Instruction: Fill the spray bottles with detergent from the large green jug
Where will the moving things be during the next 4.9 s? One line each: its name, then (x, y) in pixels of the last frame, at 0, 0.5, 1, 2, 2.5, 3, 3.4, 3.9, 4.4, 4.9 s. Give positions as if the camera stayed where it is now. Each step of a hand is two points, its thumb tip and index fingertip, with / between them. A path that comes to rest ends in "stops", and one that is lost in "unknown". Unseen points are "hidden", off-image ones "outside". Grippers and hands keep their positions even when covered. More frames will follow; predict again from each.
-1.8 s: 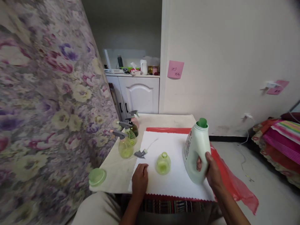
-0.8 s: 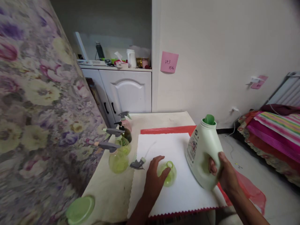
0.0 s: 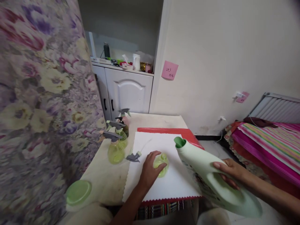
large pale green detergent jug: (215, 178) (210, 177) (210, 172) (209, 168) (208, 167) stops
left hand: (164, 164)/(162, 154) (167, 161)/(167, 152) stops
right hand: (211, 163)/(225, 181) (203, 170)/(220, 183) (201, 167)/(216, 176) (200, 165)/(213, 171) stops

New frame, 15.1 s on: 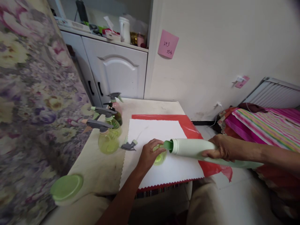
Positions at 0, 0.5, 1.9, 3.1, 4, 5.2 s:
large pale green detergent jug: (209, 153) (209, 152) (210, 153) (210, 153) (208, 160) (175, 118)
right hand: (202, 157)/(216, 157) (201, 156)/(217, 157) (201, 155)/(217, 158) (200, 156)/(216, 160) (203, 160)/(217, 164) (191, 116)/(187, 128)

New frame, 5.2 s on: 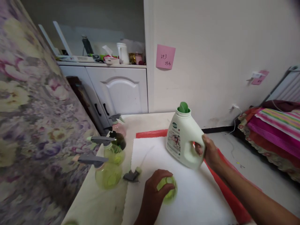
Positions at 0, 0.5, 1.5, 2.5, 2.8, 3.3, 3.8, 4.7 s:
large pale green detergent jug: (184, 138) (174, 138) stops
grey spray trigger head with tube: (133, 176) (133, 176) (133, 176) (141, 175) (140, 185) (113, 199) (113, 193) (169, 157)
left hand: (172, 185)/(173, 178) (173, 186)/(173, 177) (137, 176)/(140, 169) (136, 182)/(142, 169) (141, 189)/(143, 173) (109, 198)/(109, 182) (115, 190)/(109, 173) (174, 159)/(170, 151)
right hand: (204, 135)/(201, 152) (190, 137)/(187, 151) (182, 213)/(181, 214) (182, 211)/(182, 216) (182, 212)/(182, 217) (183, 212)/(182, 216) stops

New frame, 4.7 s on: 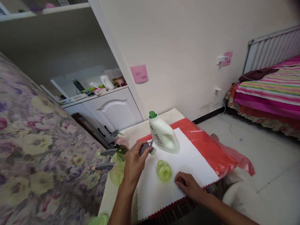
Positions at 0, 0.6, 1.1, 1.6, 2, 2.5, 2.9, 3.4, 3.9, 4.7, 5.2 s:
grey spray trigger head with tube: (147, 148) (153, 160) (152, 161) (157, 158) (158, 156) (158, 158) (156, 158) (157, 159) (161, 158) stops
left hand: (150, 148)/(149, 144) (154, 162)/(149, 155) (155, 164)/(153, 158) (147, 166)/(151, 162) (150, 170)/(153, 165) (161, 169)/(160, 161) (162, 169)/(160, 162) (162, 171)/(159, 162) (162, 172)/(159, 162) (161, 171)/(158, 161) (162, 170)/(160, 163)
right hand: (177, 183)/(177, 185) (177, 182)/(177, 185) (163, 173)/(160, 158) (161, 163)/(160, 160) (157, 164)/(161, 159) (159, 168)/(159, 163) (159, 167)/(157, 164) (158, 168)/(158, 167) (161, 167)/(165, 163) (159, 167)/(163, 164) (160, 166)/(160, 161)

